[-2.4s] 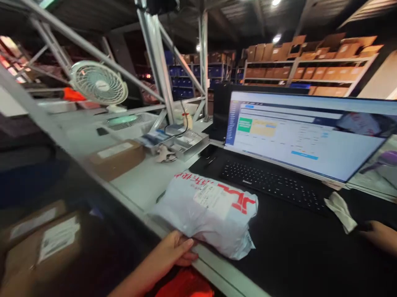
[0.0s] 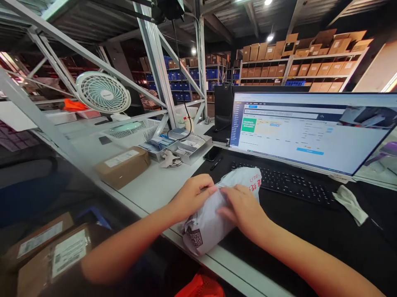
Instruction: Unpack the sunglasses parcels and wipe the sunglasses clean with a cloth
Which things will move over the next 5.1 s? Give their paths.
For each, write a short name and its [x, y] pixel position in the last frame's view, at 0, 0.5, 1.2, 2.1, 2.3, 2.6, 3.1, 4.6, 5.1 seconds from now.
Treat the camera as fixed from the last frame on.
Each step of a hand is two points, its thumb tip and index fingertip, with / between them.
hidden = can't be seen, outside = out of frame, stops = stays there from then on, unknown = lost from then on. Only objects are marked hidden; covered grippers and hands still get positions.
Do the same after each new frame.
gray plastic mailer with red print: [220, 208] [220, 203] [203, 216] [207, 229] [209, 225] [190, 232] [208, 212] [179, 198] [166, 210]
white THANK YOU bag: hidden hidden [206, 206] [206, 206] [197, 236] [201, 219] hidden [251, 173] [196, 179]
left hand: [217, 187]/[211, 196] [204, 176]/[199, 184] [186, 249]/[183, 224] [170, 242]/[171, 239] [169, 250]/[178, 255] [157, 236]/[167, 244] [164, 228]/[183, 199] [148, 177]/[144, 184] [152, 182]/[161, 176]
right hand: [216, 210]/[219, 194] [225, 215]/[230, 225] [229, 241]/[238, 225] [256, 213]/[245, 193] [223, 237]/[197, 214] [212, 232]/[184, 212] [233, 210]/[231, 162] [275, 142]/[256, 142] [178, 188]/[163, 172]

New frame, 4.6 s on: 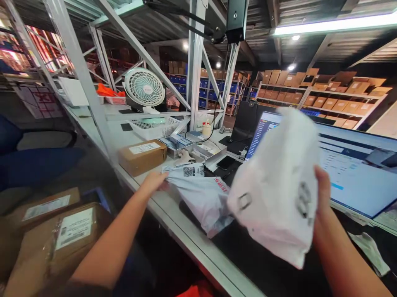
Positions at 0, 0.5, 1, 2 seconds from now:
gray plastic mailer with red print: [202, 198] [195, 206] [200, 210] [200, 210]
white THANK YOU bag: [279, 190] [221, 183] [210, 199] [220, 207]
left hand: [170, 171]/[165, 177] [179, 176]/[182, 173] [191, 208]/[191, 191] [179, 211]/[173, 202]
right hand: [312, 166]/[286, 161] [200, 188]/[191, 170] [229, 206]/[234, 207] [238, 227]/[235, 193]

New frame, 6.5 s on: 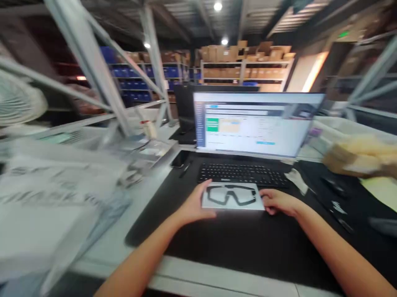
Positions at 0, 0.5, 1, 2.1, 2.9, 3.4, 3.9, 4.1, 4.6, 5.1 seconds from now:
silver sunglasses box: [232, 197] [224, 190] [227, 193] [224, 197] [216, 209] [216, 209] [231, 202] [230, 202] [234, 199] [236, 206]
small white sticker: hidden [252, 187] [255, 195] [264, 190] hidden hidden hidden hidden hidden hidden
left hand: [217, 214]/[212, 181] [202, 200]/[198, 179] [203, 204]/[199, 180] [206, 209]/[201, 181] [202, 215]/[204, 212] [141, 190]/[138, 184] unknown
right hand: [257, 192]/[254, 193] [255, 202]/[249, 184] [258, 197]/[257, 197] [267, 187]/[266, 188] [221, 217]/[217, 202] unknown

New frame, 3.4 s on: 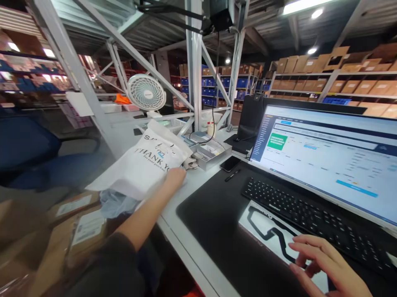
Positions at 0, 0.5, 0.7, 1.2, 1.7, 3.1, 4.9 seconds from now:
gray plastic mailer with red print: [124, 200] [124, 200] [124, 200] [124, 200] [124, 200] [124, 200] [152, 168]
white THANK YOU bag: [146, 163] [146, 163] [146, 163] [146, 163] [146, 163] [146, 163] [223, 153]
silver sunglasses box: [279, 241] [287, 239] [283, 237] [289, 237] [293, 248] [305, 249] hidden

